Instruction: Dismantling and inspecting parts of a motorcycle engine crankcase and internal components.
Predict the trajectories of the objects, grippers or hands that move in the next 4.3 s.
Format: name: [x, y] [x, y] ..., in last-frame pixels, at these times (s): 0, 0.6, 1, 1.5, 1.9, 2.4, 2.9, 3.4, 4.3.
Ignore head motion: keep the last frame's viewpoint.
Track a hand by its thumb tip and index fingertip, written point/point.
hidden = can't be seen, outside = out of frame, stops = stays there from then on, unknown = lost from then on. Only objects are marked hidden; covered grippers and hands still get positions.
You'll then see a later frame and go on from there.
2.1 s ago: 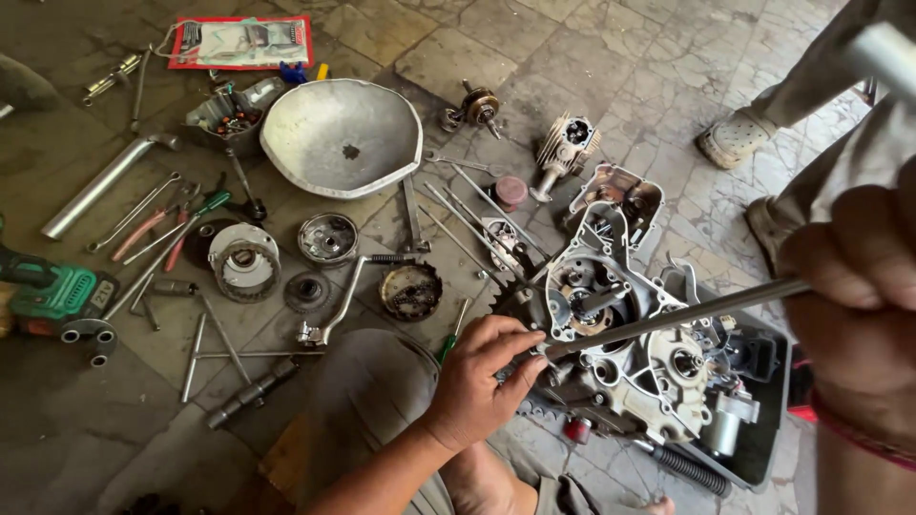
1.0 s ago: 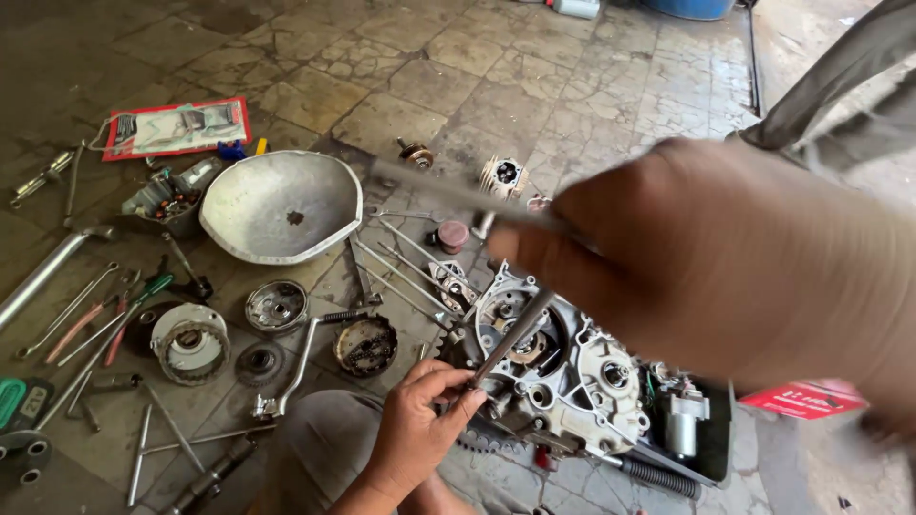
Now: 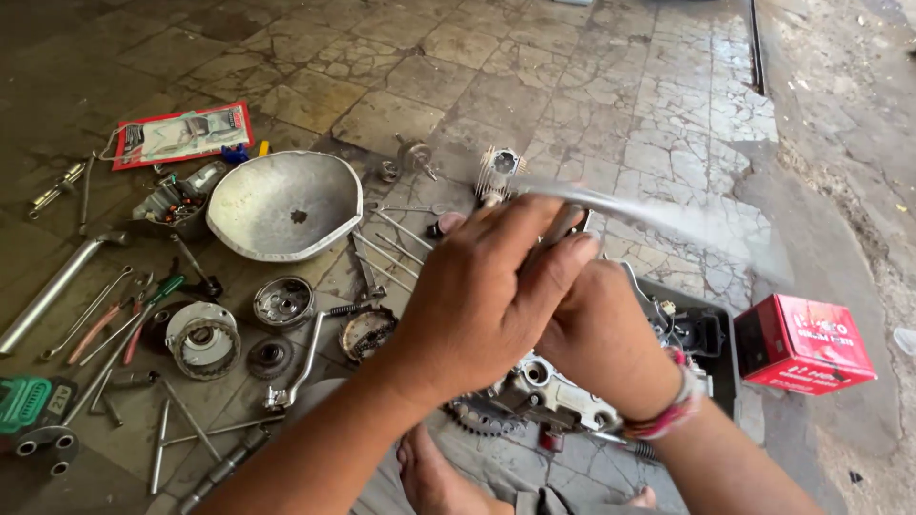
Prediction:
long steel T-handle socket wrench: [560, 226] [559, 221] [558, 224] [557, 232] [571, 231] [569, 226] [593, 228] [574, 236] [562, 260]
left hand: [584, 248]/[568, 212] [588, 242]/[575, 210] [586, 249]/[585, 204] [567, 253]/[575, 207] [598, 261]/[592, 208] [585, 263]/[574, 233] [564, 294]/[549, 285] [524, 330]/[509, 319] [464, 393]/[450, 280]
right hand: [520, 306]/[515, 284] [521, 333]/[505, 313] [519, 337]/[506, 318] [504, 323]/[497, 292] [514, 323]/[506, 293] [524, 323]/[535, 260] [542, 255]/[532, 165] [509, 261]/[487, 166] [584, 178]/[537, 243]

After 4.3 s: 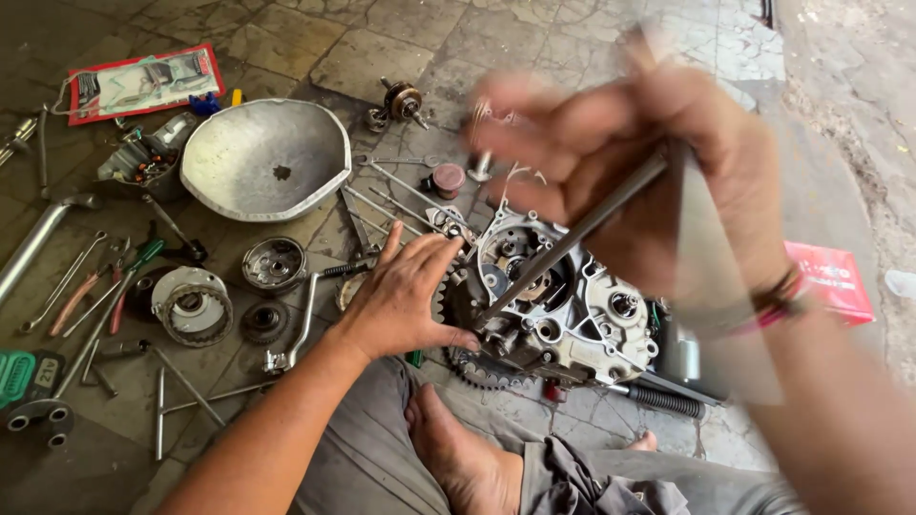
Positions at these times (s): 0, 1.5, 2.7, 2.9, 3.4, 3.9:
long steel T-handle socket wrench: [613, 203] [536, 208] [568, 262] [557, 276] [738, 240] [847, 218]
aluminium engine crankcase with long studs: [555, 298] [555, 298] [564, 313] [559, 316] [558, 296] [559, 295]
left hand: [474, 353]/[455, 236] [470, 349]/[457, 256] [483, 363]/[459, 266] [483, 361]/[460, 268] [482, 350]/[468, 246] [482, 354]/[469, 247]
right hand: [648, 99]/[581, 183] [635, 310]/[522, 121] [514, 260]/[577, 194] [531, 228]/[616, 186] unknown

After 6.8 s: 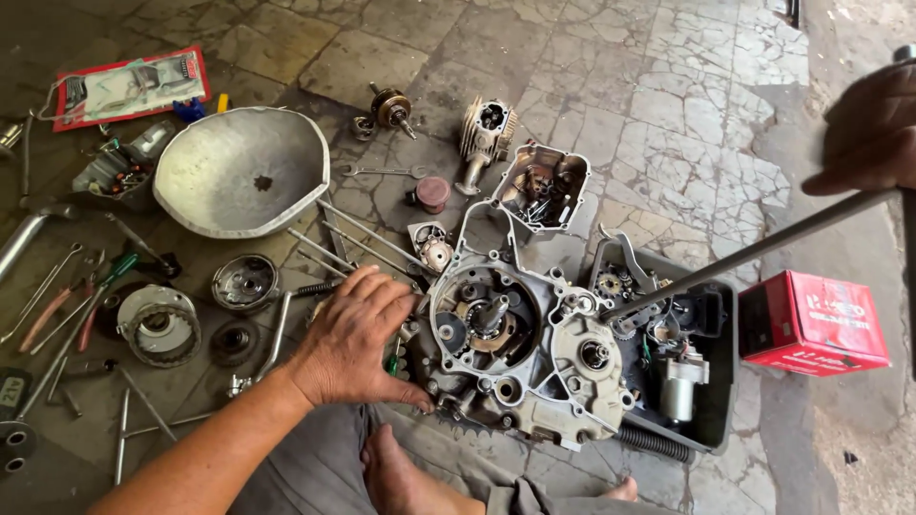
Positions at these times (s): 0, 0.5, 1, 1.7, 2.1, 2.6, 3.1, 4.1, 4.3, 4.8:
long steel T-handle socket wrench: hidden hidden [769, 238] [800, 233] [639, 280] [556, 317] [500, 354] [678, 428] [659, 446] [687, 486]
aluminium engine crankcase with long studs: [512, 340] [516, 347] [519, 356] [500, 352] [477, 355] [477, 355] [478, 362] [494, 390] [511, 386] [517, 378]
left hand: [427, 410]/[411, 295] [430, 411]/[409, 298] [435, 409]/[418, 301] [442, 399]/[425, 278] [445, 397]/[423, 281] [446, 401]/[426, 281] [448, 408]/[420, 294] [533, 444]/[544, 404] [535, 435]/[537, 405] [540, 435]/[537, 405]

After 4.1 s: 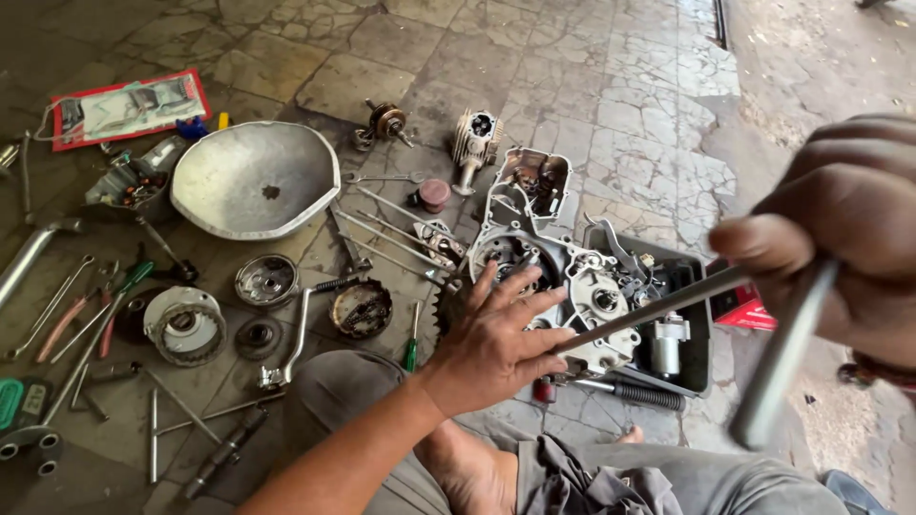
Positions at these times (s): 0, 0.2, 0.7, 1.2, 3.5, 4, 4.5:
long steel T-handle socket wrench: [694, 293] [686, 292] [717, 269] [715, 292] [730, 254] [764, 274] [788, 288]
left hand: [565, 371]/[568, 341] [564, 367]/[561, 347] [568, 366]/[560, 347] [510, 393]/[527, 308] [434, 271]/[386, 260] [430, 270]/[411, 222] [427, 278]/[422, 207]
right hand: [710, 236]/[774, 241] [694, 259]/[755, 249] [789, 289]/[706, 227] [735, 287]/[734, 246] [722, 311]/[746, 213] unknown

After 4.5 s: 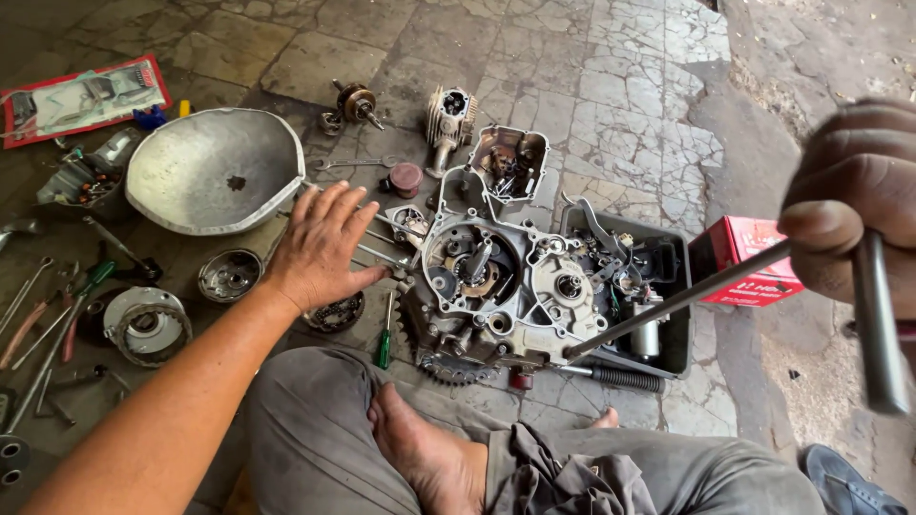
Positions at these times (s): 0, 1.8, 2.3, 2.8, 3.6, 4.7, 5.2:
long steel T-handle socket wrench: [730, 276] [724, 214] [645, 197] [547, 175] [442, 149] [469, 164] [436, 230]
aluminium engine crankcase with long studs: [501, 286] [500, 279] [460, 267] [456, 267] [456, 267] [480, 271] [489, 274]
left hand: [383, 273]/[372, 200] [422, 301]/[370, 263] [429, 319]/[410, 263] [443, 308]/[432, 289] [437, 321]/[414, 290] [422, 339]/[364, 263] [423, 344]/[371, 262]
right hand: [780, 209]/[790, 214] [776, 89]/[839, 153] unknown

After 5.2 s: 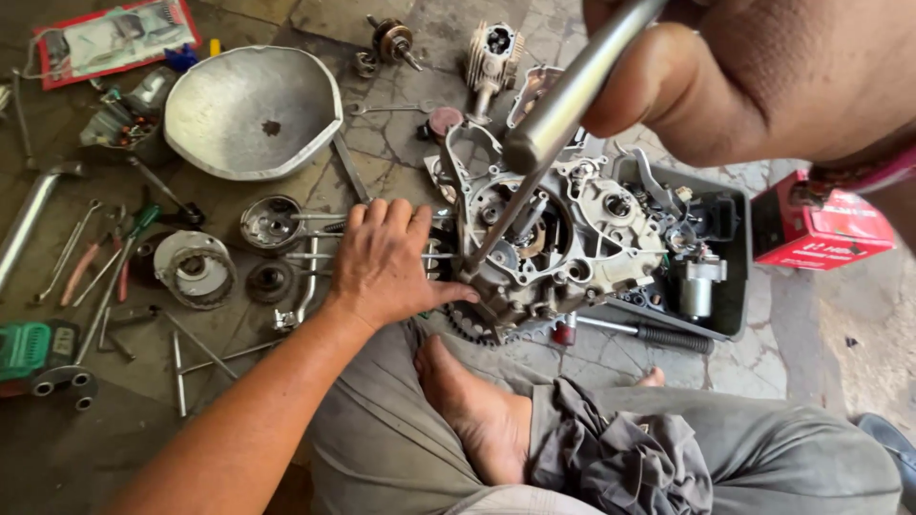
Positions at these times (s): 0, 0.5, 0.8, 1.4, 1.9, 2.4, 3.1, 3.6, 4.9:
long steel T-handle socket wrench: [530, 183] [545, 187] [554, 159] [730, 186] [678, 193] [667, 168] [658, 176] [787, 27] [733, 30]
aluminium engine crankcase with long studs: [552, 236] [558, 243] [549, 245] [551, 232] [551, 232] [548, 232] [534, 242] [549, 225] [533, 219]
left hand: [476, 309]/[421, 223] [478, 311]/[424, 223] [472, 314]/[416, 226] [500, 335]/[469, 266] [525, 316]/[516, 294] [462, 303]/[418, 186] [464, 303]/[414, 219] [537, 302]/[491, 188] [518, 322]/[501, 257]
right hand: [608, 133]/[620, 74] [588, 130]/[601, 100] [566, 112]/[584, 85] [688, 34]/[774, 43] [732, 120]/[761, 103] [734, 202]/[703, 97] [693, 237]/[703, 106] outside outside

